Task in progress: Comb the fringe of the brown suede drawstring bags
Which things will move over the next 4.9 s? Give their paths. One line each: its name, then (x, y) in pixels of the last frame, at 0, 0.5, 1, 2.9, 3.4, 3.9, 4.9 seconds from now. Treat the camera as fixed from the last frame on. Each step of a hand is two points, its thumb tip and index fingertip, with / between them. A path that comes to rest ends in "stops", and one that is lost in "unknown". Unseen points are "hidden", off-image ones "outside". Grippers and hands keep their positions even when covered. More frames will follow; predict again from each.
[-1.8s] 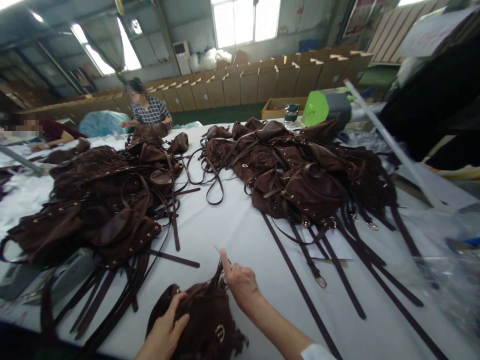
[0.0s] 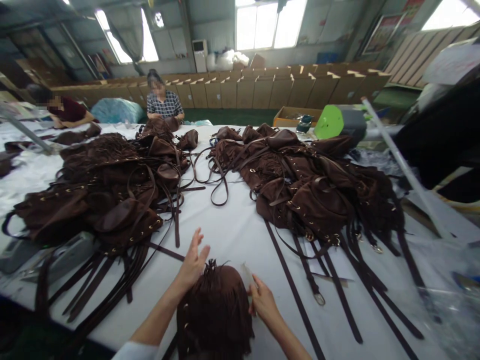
brown suede fringed drawstring bag: (215, 312) (210, 315) (213, 338) (226, 323) (210, 318) (197, 313) (195, 314)
small pale comb: (249, 277) (243, 302) (268, 313) (247, 258) (235, 278) (238, 277) (241, 259)
left hand: (205, 248)/(200, 237) (199, 327)/(198, 324) (185, 319)/(194, 298) (223, 275)/(219, 253) unknown
right hand: (256, 280)/(252, 271) (239, 295)/(233, 302) (268, 323)/(264, 318) (262, 278)/(253, 262) (247, 290)/(242, 278) (237, 290)/(234, 301) unknown

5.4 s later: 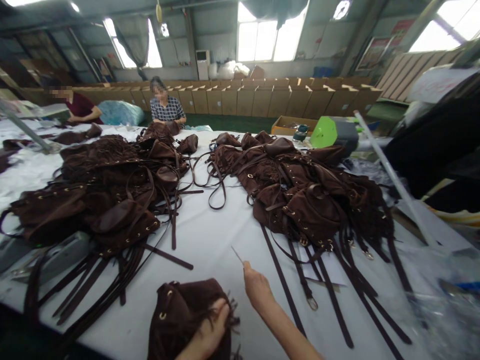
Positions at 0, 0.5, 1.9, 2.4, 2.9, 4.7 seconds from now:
brown suede fringed drawstring bag: (187, 320) (186, 321) (200, 318) (196, 306) (190, 312) (177, 330)
small pale comb: (239, 257) (247, 288) (231, 279) (220, 278) (244, 262) (220, 280)
left hand: (233, 311)/(231, 318) (228, 305)/(226, 317) (193, 350)/(204, 337) (224, 281)/(221, 273) (211, 287)/(214, 303) (190, 316)/(187, 327)
right hand: (250, 281)/(245, 274) (263, 305)/(253, 297) (250, 291)/(236, 281) (243, 290)/(230, 276) (251, 275)/(246, 274) (222, 291)/(223, 279)

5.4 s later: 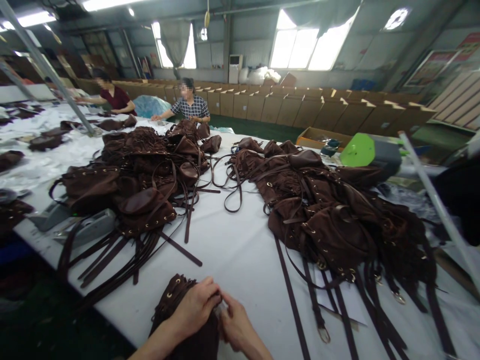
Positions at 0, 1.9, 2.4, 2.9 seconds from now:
brown suede fringed drawstring bag: (184, 320) hidden (180, 331) (190, 330)
small pale comb: (220, 300) (214, 311) (243, 291) (239, 319)
right hand: (217, 310)/(211, 294) (217, 312)/(203, 319) (241, 292)/(240, 288) (236, 320)/(240, 310)

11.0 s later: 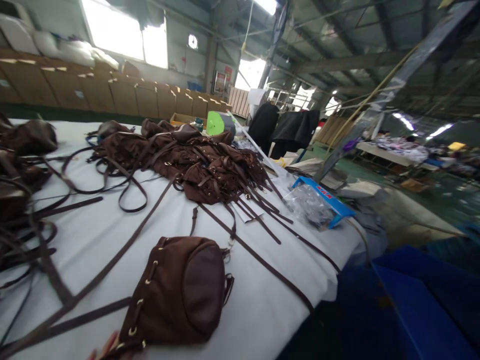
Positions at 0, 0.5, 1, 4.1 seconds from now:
small pale comb: hidden (192, 309) outside hidden
brown suede fringed drawstring bag: hidden (170, 298) outside outside

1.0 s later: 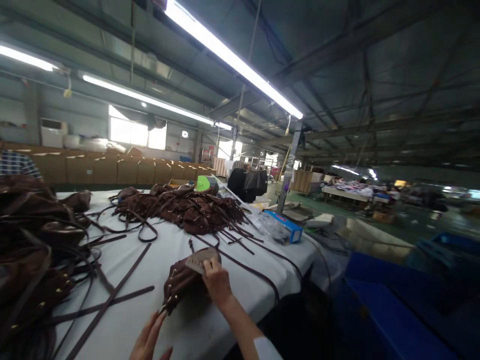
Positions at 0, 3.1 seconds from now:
brown suede fringed drawstring bag: (189, 276) (195, 316)
left hand: (164, 338)/(169, 310) (170, 322)/(168, 325)

